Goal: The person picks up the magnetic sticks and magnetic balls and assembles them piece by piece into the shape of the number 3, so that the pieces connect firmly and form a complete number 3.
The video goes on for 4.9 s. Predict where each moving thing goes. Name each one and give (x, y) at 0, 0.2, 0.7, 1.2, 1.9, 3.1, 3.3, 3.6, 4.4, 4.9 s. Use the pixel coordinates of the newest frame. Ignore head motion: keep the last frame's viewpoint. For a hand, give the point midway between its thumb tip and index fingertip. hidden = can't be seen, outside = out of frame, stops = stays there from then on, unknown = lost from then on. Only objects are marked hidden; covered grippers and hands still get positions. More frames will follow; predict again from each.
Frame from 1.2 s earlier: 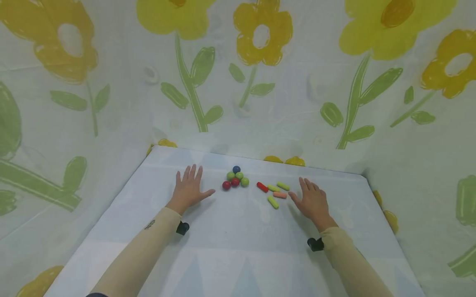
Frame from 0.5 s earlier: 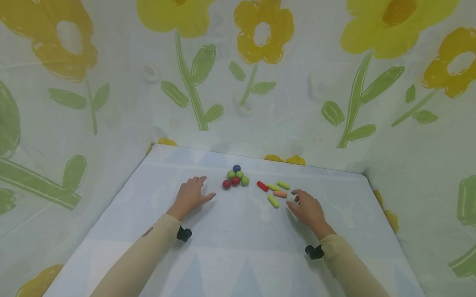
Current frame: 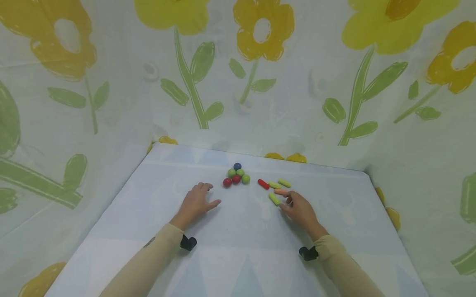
yellow-green magnetic stick: (274, 200) (274, 200) (274, 200) (273, 199) (269, 205) (258, 215) (255, 216) (252, 219) (248, 221) (248, 221)
left hand: (214, 196) (216, 198) (221, 203) (224, 206) (228, 210) (238, 215) (239, 216) (241, 216) (242, 220) (242, 221)
right hand: (282, 204) (280, 204) (275, 203) (276, 204) (272, 209) (260, 219) (258, 220) (255, 221) (252, 223) (252, 223)

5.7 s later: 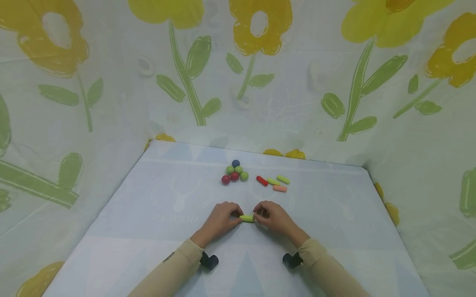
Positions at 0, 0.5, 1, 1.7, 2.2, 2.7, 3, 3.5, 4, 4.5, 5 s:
green magnetic ball: (245, 176) (245, 176) (245, 176) (245, 176) (244, 176) (245, 179) (246, 182) (249, 188) (252, 194) (256, 201) (260, 210)
right hand: (253, 216) (254, 204) (250, 194) (247, 181) (242, 177) (243, 180) (245, 182) (247, 189) (251, 197) (255, 203) (258, 211)

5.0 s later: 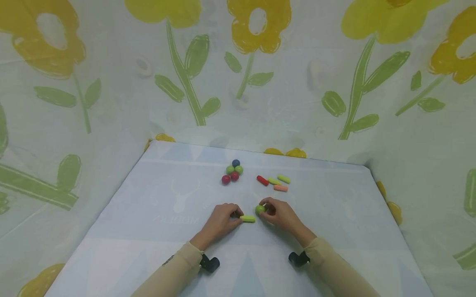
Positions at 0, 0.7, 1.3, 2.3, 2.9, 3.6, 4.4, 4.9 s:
red magnetic ball: (225, 179) (225, 179) (225, 179) (225, 179) (226, 179) (226, 179) (229, 189) (231, 199)
left hand: (242, 219) (242, 218) (241, 217) (221, 184) (224, 180) (224, 180) (228, 190) (229, 200)

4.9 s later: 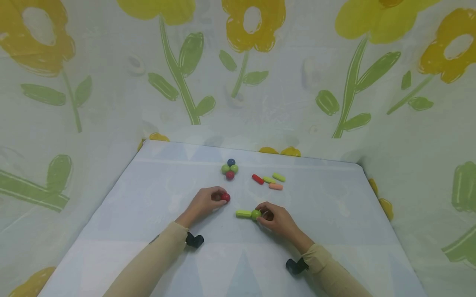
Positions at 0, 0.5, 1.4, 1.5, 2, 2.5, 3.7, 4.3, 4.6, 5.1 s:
red magnetic ball: (226, 198) (229, 207) (232, 211) (232, 211) (231, 211) hidden hidden hidden hidden hidden
peach magnetic stick: (276, 186) (276, 186) (276, 186) (276, 186) (276, 186) (276, 186) (276, 186) (274, 191) (268, 196) (265, 199)
left hand: (225, 200) (228, 209) (230, 212) (230, 212) (238, 210) (252, 212) stops
right hand: (255, 216) (256, 216) (257, 215) (257, 215) (256, 215) (257, 215) (276, 188) (270, 190) (265, 196) (263, 201)

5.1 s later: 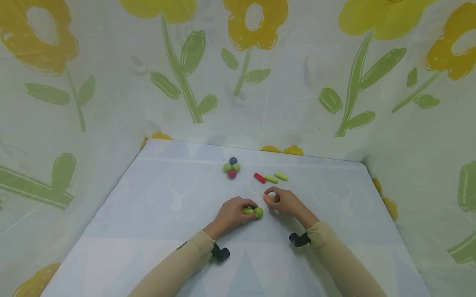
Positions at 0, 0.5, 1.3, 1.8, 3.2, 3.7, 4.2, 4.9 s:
right hand: (265, 200) (259, 196) (257, 199) (257, 199) (249, 172) (242, 167) (236, 169) (240, 173)

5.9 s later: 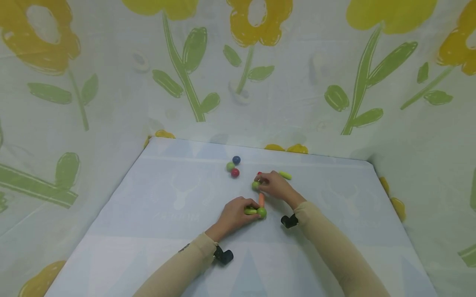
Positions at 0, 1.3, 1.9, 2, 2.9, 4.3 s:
right hand: (255, 186) (260, 189) (263, 186) (264, 185) (261, 177) (260, 177)

